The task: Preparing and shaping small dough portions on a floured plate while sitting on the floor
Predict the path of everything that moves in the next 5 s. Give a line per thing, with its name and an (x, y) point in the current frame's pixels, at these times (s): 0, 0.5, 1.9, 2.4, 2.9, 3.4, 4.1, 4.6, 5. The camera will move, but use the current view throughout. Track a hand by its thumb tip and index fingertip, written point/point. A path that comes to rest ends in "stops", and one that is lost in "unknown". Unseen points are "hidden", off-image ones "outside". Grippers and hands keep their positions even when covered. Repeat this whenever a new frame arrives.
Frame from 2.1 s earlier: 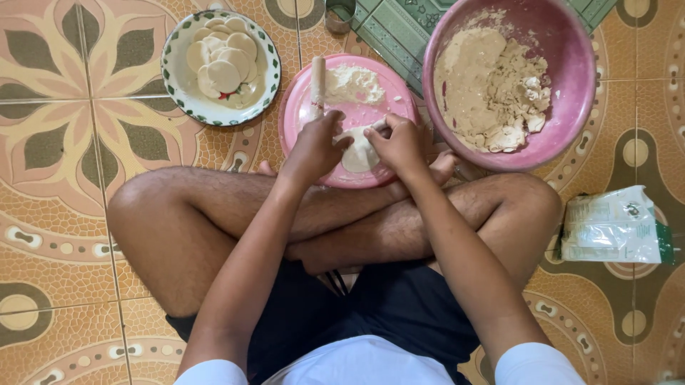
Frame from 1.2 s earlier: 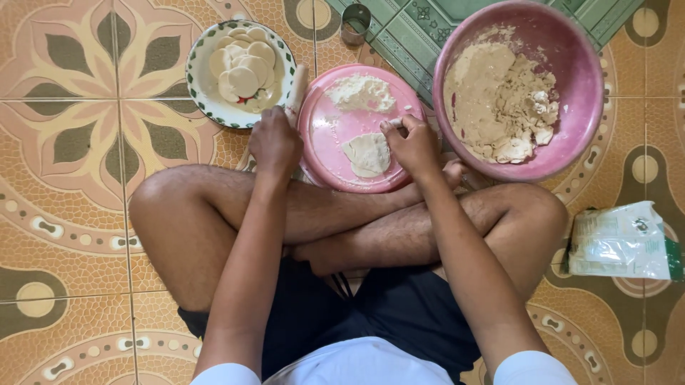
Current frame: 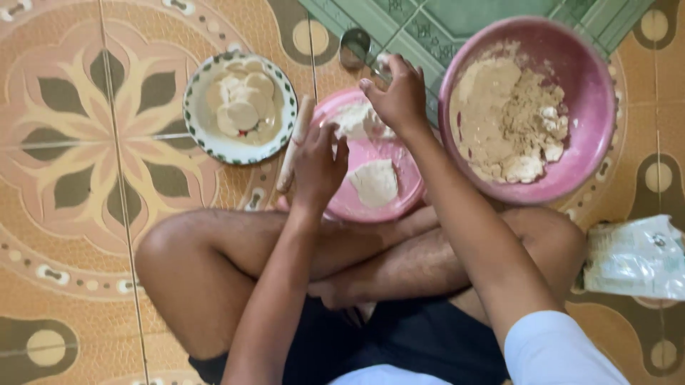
round metal cutter: (354, 49) (352, 52) (381, 183) (378, 182) (384, 180) (391, 116) (364, 67) stops
left hand: (341, 140)/(337, 127) (334, 131)/(330, 121) (364, 184)/(368, 173) (359, 185)/(366, 171) (370, 181)/(365, 172) (360, 164)/(357, 163) (360, 154)/(357, 153) (359, 173)/(350, 158) (362, 177)/(356, 168)
right hand: (366, 84)/(381, 63) (340, 66)/(362, 30) (378, 201)/(387, 168) (381, 201)/(387, 167) (376, 200)/(391, 163) (383, 133)/(408, 96) (349, 88)/(379, 39) (392, 173)/(381, 153) (385, 170)/(389, 160)

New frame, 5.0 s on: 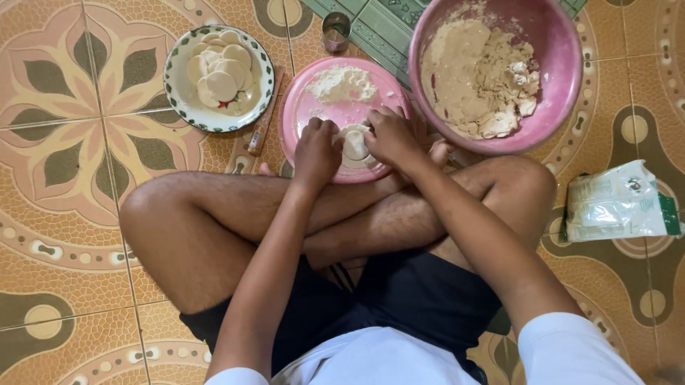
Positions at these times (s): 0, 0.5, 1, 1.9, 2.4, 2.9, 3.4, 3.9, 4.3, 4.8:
white dough trimmings: hidden (365, 131) (363, 135) (374, 131) (360, 140) (360, 144) (359, 144) (360, 139) (369, 136) (468, 105)
left hand: (341, 142)/(334, 134) (333, 144)/(329, 139) (367, 150)/(367, 137) (351, 156)/(362, 141) (363, 148)/(359, 137) (361, 159)/(360, 143) (361, 163)/(360, 135) (367, 152)/(369, 133) (390, 152)/(391, 139) (526, 119)/(530, 99)
right hand: (366, 136)/(369, 126) (367, 144)/(374, 140) (376, 133)/(370, 135) (390, 119)/(390, 116) (373, 137)/(363, 139) (371, 141)/(367, 134) (371, 140)/(366, 140) (370, 135)/(364, 136) (384, 134)/(380, 132) (533, 101)/(523, 101)

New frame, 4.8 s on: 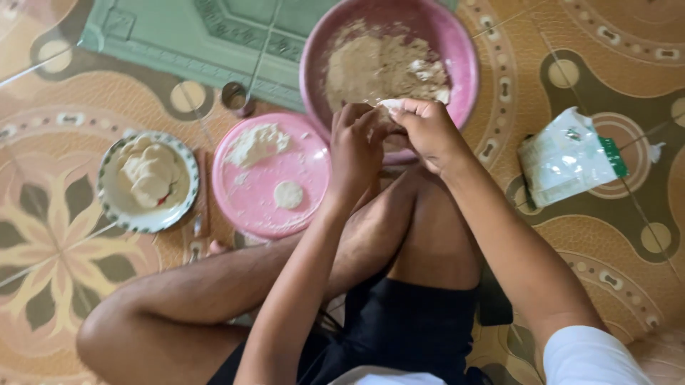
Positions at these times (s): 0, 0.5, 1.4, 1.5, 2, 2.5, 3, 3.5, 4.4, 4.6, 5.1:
flat round dough piece: (288, 195) (288, 195) (288, 195) (288, 195) (270, 204) (267, 212) (241, 212) (151, 232) (87, 217) (77, 217) hidden
white dough trimmings: (390, 107) (415, 126) (434, 113) stops
left hand: (391, 131)/(383, 112) (424, 124)/(425, 114) (286, 167)/(285, 152) (261, 181)/(260, 170) (262, 199)/(260, 194) (265, 203)/(264, 189) (254, 216)/(254, 198) (177, 229)/(178, 213) (108, 210)/(102, 200) (103, 210)/(101, 200) (114, 187)/(107, 175)
right hand: (396, 109)/(388, 111) (441, 123)/(432, 122) (320, 161)/(319, 159) (314, 173)/(309, 165) (289, 204)/(279, 174) (283, 202)/(283, 193) (262, 199)/(265, 189) (177, 219)/(179, 212) (105, 208)/(112, 201) (99, 206)/(108, 202) (133, 181)/(141, 180)

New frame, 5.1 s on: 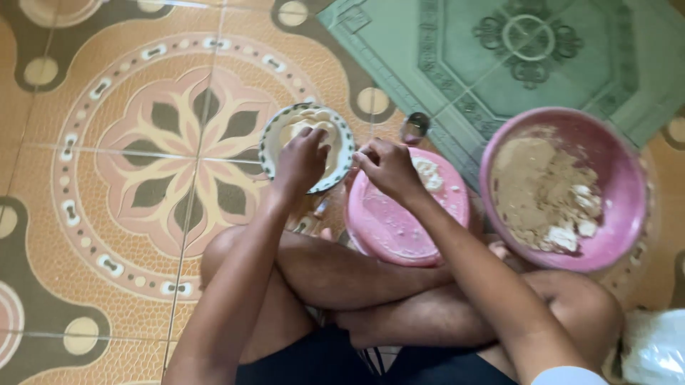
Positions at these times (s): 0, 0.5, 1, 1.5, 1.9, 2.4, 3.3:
white dough trimmings: (562, 237) (562, 237) (566, 224) (588, 211) (628, 194) (628, 194) hidden
left hand: (326, 149)/(326, 136) (551, 176)/(556, 159) (595, 209)/(598, 197) (589, 220)/(588, 211) (590, 219)/(587, 213) (590, 221)/(586, 213) (589, 223)/(581, 217)
right hand: (360, 158)/(364, 160) (597, 189)/(597, 182) (640, 244)/(622, 214) (613, 216)/(625, 233) (611, 210)/(612, 198) (582, 197)/(576, 175) (596, 203)/(587, 184)

